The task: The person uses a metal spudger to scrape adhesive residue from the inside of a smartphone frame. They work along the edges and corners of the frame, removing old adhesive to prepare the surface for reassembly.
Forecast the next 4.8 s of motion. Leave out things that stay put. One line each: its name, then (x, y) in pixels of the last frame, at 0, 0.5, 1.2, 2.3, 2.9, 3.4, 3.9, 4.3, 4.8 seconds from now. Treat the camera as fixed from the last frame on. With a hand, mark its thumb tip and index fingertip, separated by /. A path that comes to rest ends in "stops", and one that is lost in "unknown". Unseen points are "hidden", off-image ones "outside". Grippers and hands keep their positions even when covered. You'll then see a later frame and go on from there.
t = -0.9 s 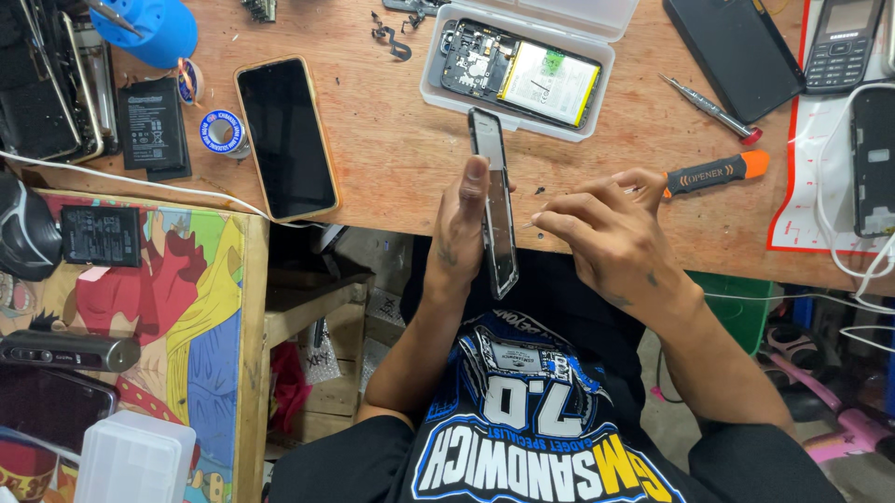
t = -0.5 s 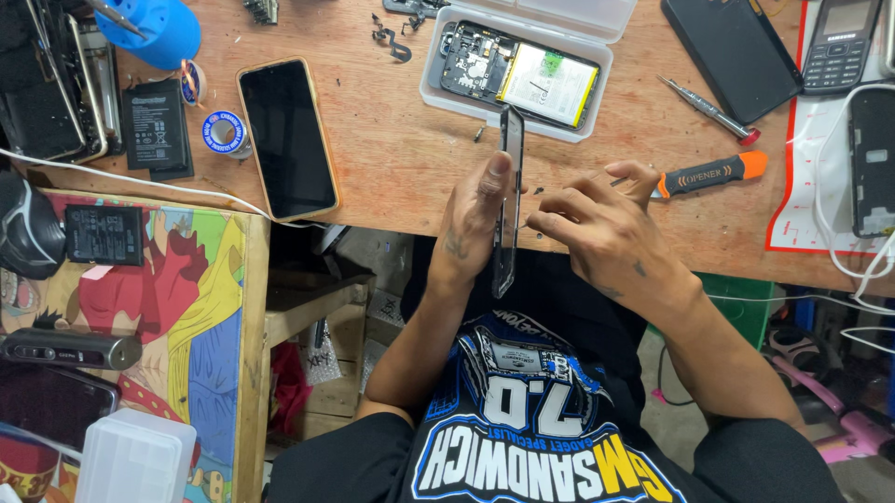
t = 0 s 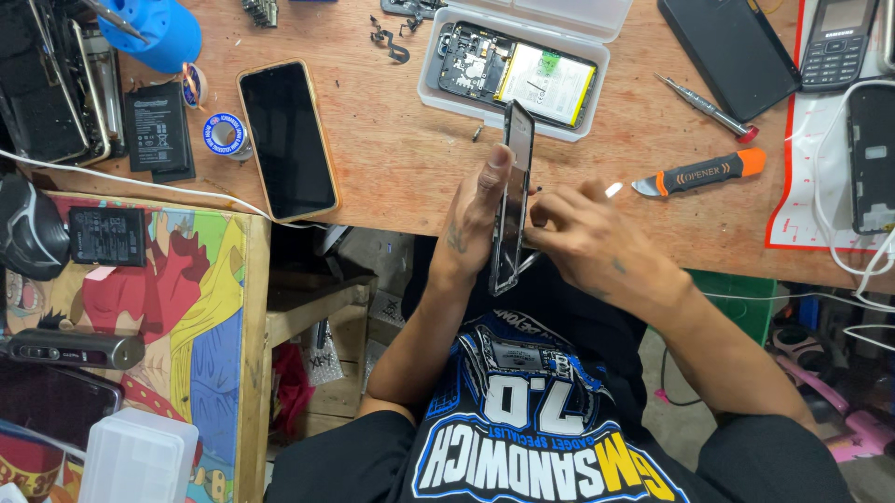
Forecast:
smartphone frame with silver and black inner plate: (512, 198) (490, 204) (503, 236) stops
thin metal spudger: (566, 229) (596, 226) (595, 175) (603, 189) (596, 190) (591, 193) (591, 196) (596, 195) (618, 181)
left hand: (490, 155)/(528, 194) (437, 157)/(525, 169) (457, 184)/(537, 189) (488, 183)/(539, 205) (484, 182)/(533, 210) (471, 181)/(530, 195) (469, 179)/(530, 196) (470, 181)/(534, 195) (476, 185)/(530, 200)
right hand: (544, 246)/(525, 239) (560, 230)/(569, 187) (593, 184)/(564, 167) (581, 205)/(560, 199) (581, 207)/(572, 182) (568, 209)/(561, 181) (569, 207)/(561, 184) (562, 198)/(559, 179) (584, 183)/(585, 165)

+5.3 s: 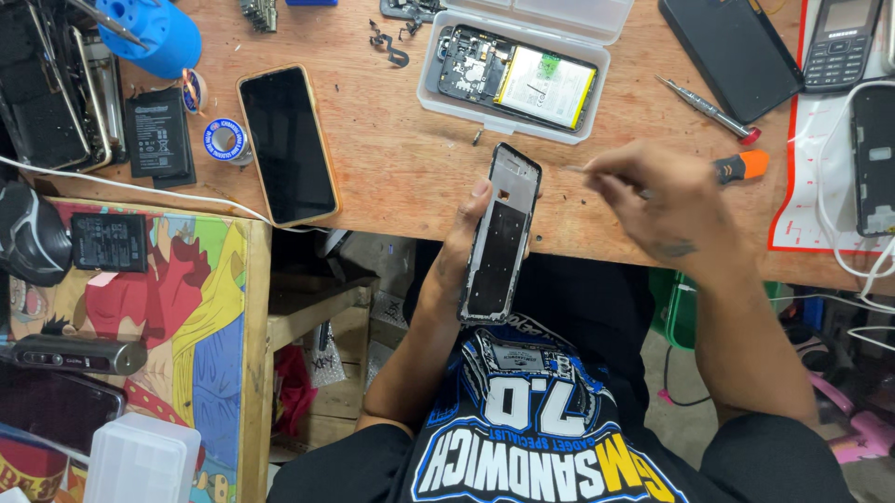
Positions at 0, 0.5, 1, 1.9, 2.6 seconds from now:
smartphone frame with silver and black inner plate: (501, 235) (505, 235) (502, 234) (509, 227) (527, 219)
thin metal spudger: (618, 180) (593, 198) (592, 197) (602, 183) (582, 193)
left hand: (478, 183)/(537, 194) (484, 187)/(521, 228) (477, 183)/(524, 223) (481, 179)/(539, 189) (512, 175)/(530, 180)
right hand: (592, 180)/(598, 166) (584, 216)/(560, 191) (573, 216)/(552, 186) (571, 183)/(576, 163) (563, 196)/(552, 175)

